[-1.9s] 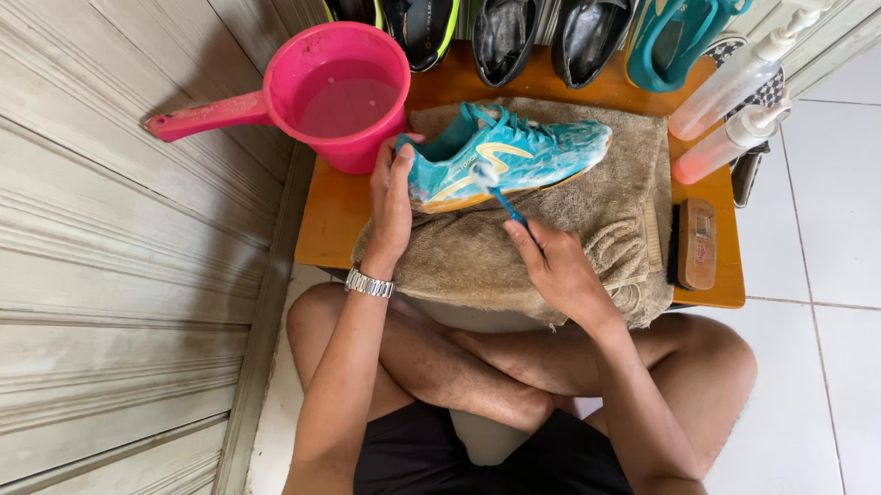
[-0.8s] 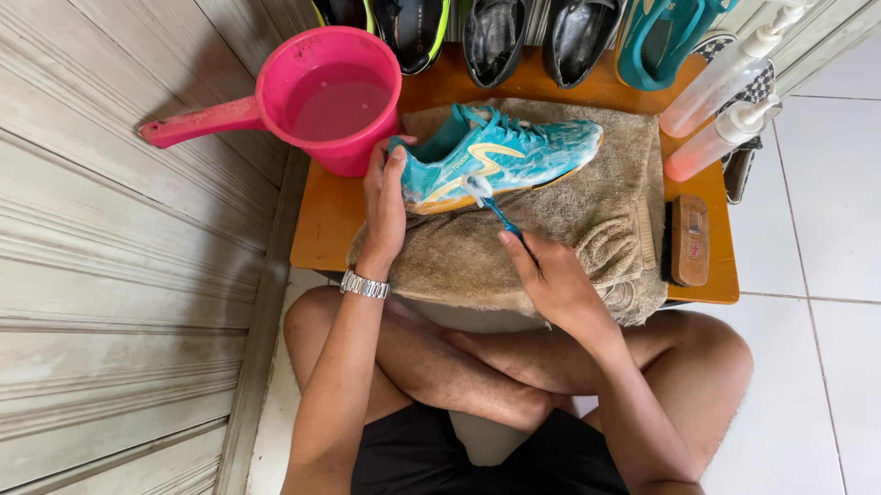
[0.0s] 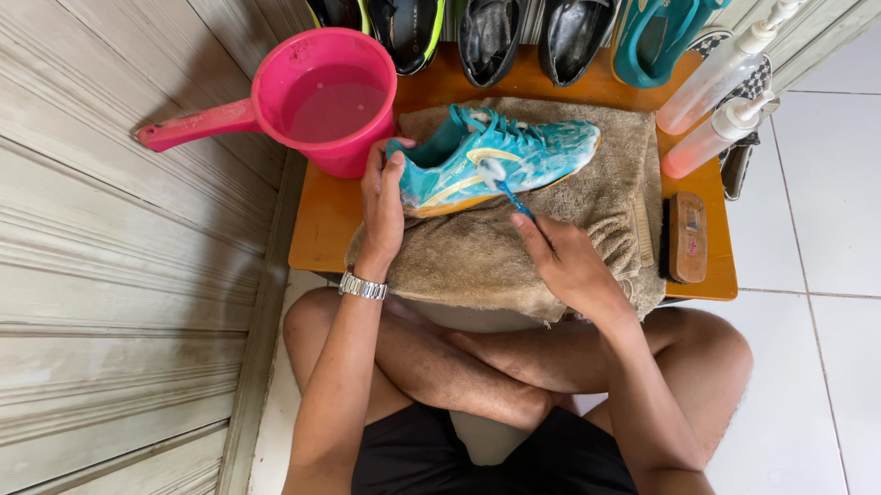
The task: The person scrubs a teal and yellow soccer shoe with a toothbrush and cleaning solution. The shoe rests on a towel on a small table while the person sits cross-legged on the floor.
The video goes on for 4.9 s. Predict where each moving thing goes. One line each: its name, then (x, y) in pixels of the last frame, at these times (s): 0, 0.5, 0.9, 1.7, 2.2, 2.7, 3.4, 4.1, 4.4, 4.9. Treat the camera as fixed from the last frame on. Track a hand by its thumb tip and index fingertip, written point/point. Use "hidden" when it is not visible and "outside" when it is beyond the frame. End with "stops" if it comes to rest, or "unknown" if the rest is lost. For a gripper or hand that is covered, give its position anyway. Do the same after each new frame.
blue toothbrush: (519, 206) (523, 185) (539, 205) (607, 182) (555, 205) (584, 194) (618, 168) (606, 149) (584, 150) (599, 163)
left hand: (396, 153)/(409, 145) (397, 151)/(411, 144) (397, 154)/(410, 145) (396, 154)/(408, 145) (405, 171)/(420, 153) (405, 169)/(421, 149) (409, 179)/(424, 157) stops
right hand: (526, 214)/(529, 254) (519, 193)/(530, 235) (551, 211)/(550, 258) (614, 189)/(605, 247) (562, 212)/(566, 264) (591, 198)/(586, 250) (635, 168)/(630, 225) (614, 144)/(624, 205) (589, 142)/(603, 200) (605, 163)/(614, 218)

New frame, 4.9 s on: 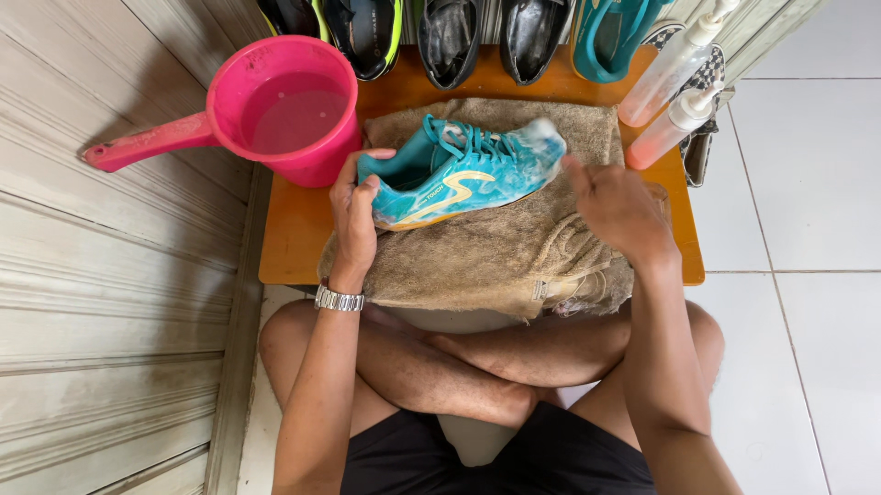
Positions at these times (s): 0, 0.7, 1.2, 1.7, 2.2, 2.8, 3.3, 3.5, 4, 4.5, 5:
blue toothbrush: (564, 157) (573, 173) (524, 201) (501, 204) (492, 183) (433, 213) (428, 230) (464, 208) (479, 193) (474, 207) (475, 211)
left hand: (376, 180)/(391, 155) (368, 167)/(385, 143) (361, 159)/(379, 135) stops
right hand: (569, 156)/(582, 210) (584, 179)/(583, 235) (536, 205)/(543, 256) (506, 214)/(510, 258) (492, 194)/(492, 240) (438, 221)/(451, 260) (436, 233)/(458, 261) (469, 216)/(484, 243) (484, 206)/(492, 244) (485, 209)/(497, 256) (489, 219)/(502, 265)

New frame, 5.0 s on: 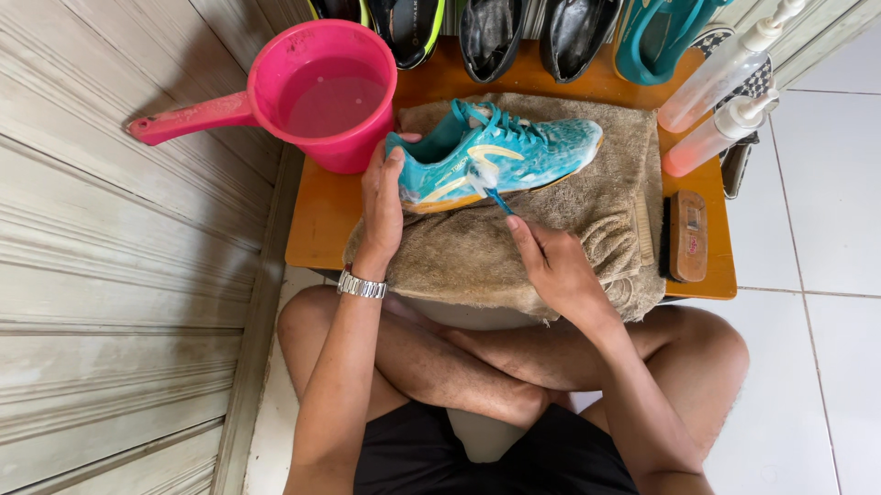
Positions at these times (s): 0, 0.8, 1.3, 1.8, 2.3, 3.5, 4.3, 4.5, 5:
blue toothbrush: (505, 209) (511, 181) (531, 193) (552, 202) (547, 199) (607, 180) (620, 158) (606, 156) (599, 143)
left hand: (397, 150)/(415, 132) (398, 151)/(417, 134) (397, 151)/(414, 134) (399, 150)/(417, 133) (400, 151)/(415, 136) (405, 168)/(415, 147) stops
right hand: (519, 219)/(528, 266) (517, 189)/(519, 236) (539, 199)/(536, 248) (552, 215)/(551, 265) (552, 208)/(554, 260) (612, 190)/(607, 246) (628, 167)/(637, 224) (618, 156)/(627, 218) (605, 140)/(618, 199)

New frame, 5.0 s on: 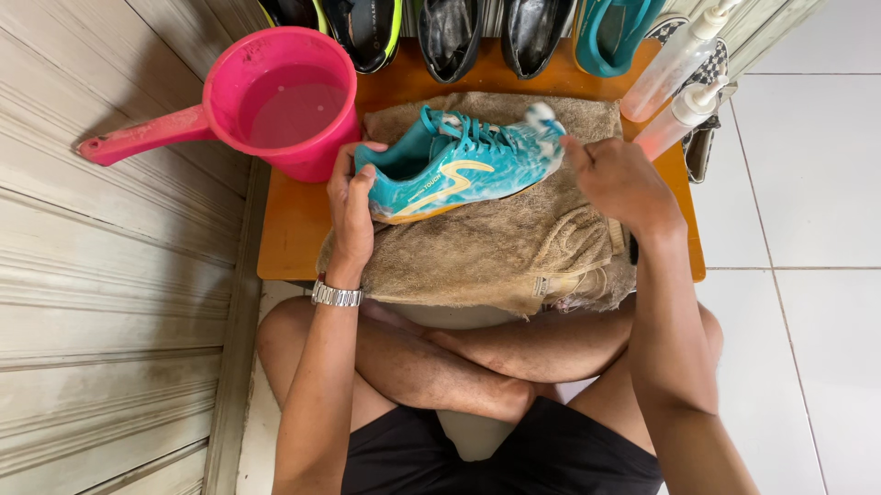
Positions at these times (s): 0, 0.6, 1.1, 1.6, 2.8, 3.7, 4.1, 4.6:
blue toothbrush: (562, 135) (571, 165) (563, 167) (512, 181) (444, 208) (457, 191) (477, 181) (459, 190)
left hand: (372, 167)/(381, 150) (364, 157)/(378, 143) (363, 154)/(378, 140) stops
right hand: (567, 131)/(585, 189) (587, 166)/(599, 227) (571, 173)/(576, 230) (510, 190)/(515, 243) (458, 202)/(466, 255) (465, 197)/(473, 240) (480, 186)/(483, 229) (457, 200)/(469, 234)

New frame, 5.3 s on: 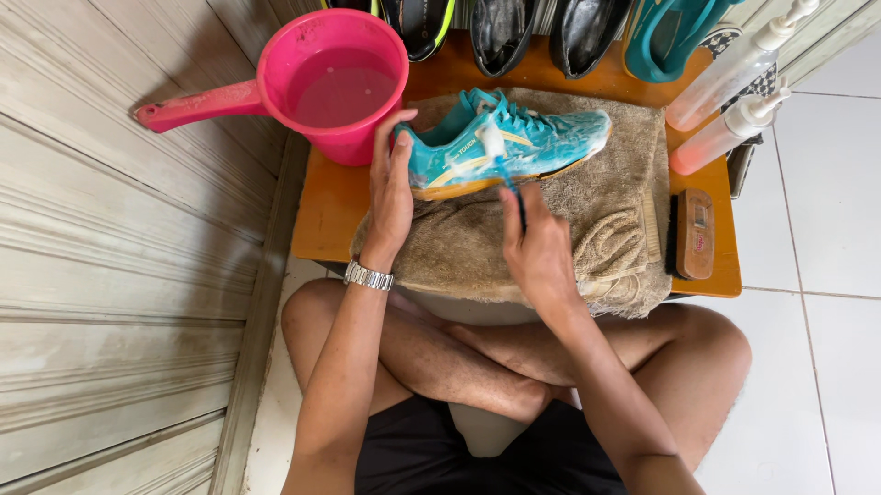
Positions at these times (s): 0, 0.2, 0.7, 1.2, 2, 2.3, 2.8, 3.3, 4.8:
blue toothbrush: (509, 183) (489, 188) (494, 180) (455, 181) (470, 208) (478, 200) (517, 208) (581, 189) (577, 184)
right hand: (509, 194)/(504, 213) (498, 198)/(490, 234) (500, 185)/(495, 229) (460, 185)/(466, 227) (473, 212)/(486, 247) (483, 202)/(489, 241) (518, 220)/(530, 260) (579, 206)/(572, 179) (586, 199)/(574, 184)

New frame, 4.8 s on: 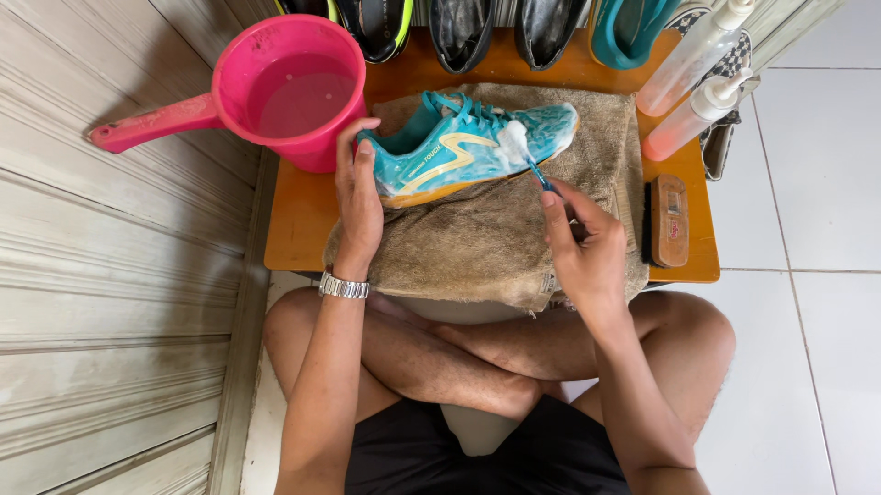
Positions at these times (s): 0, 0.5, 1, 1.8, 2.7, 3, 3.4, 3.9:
blue toothbrush: (542, 180) (529, 180) (514, 175) (498, 172) (488, 195) (531, 207) (507, 192) (496, 195)
right hand: (552, 195)/(539, 180) (531, 188)/(527, 180) (516, 192)/(508, 183) (504, 188)/(500, 178) (503, 201)/(476, 216) (546, 213)/(525, 227) (511, 199)/(507, 190) (494, 211)/(493, 200)

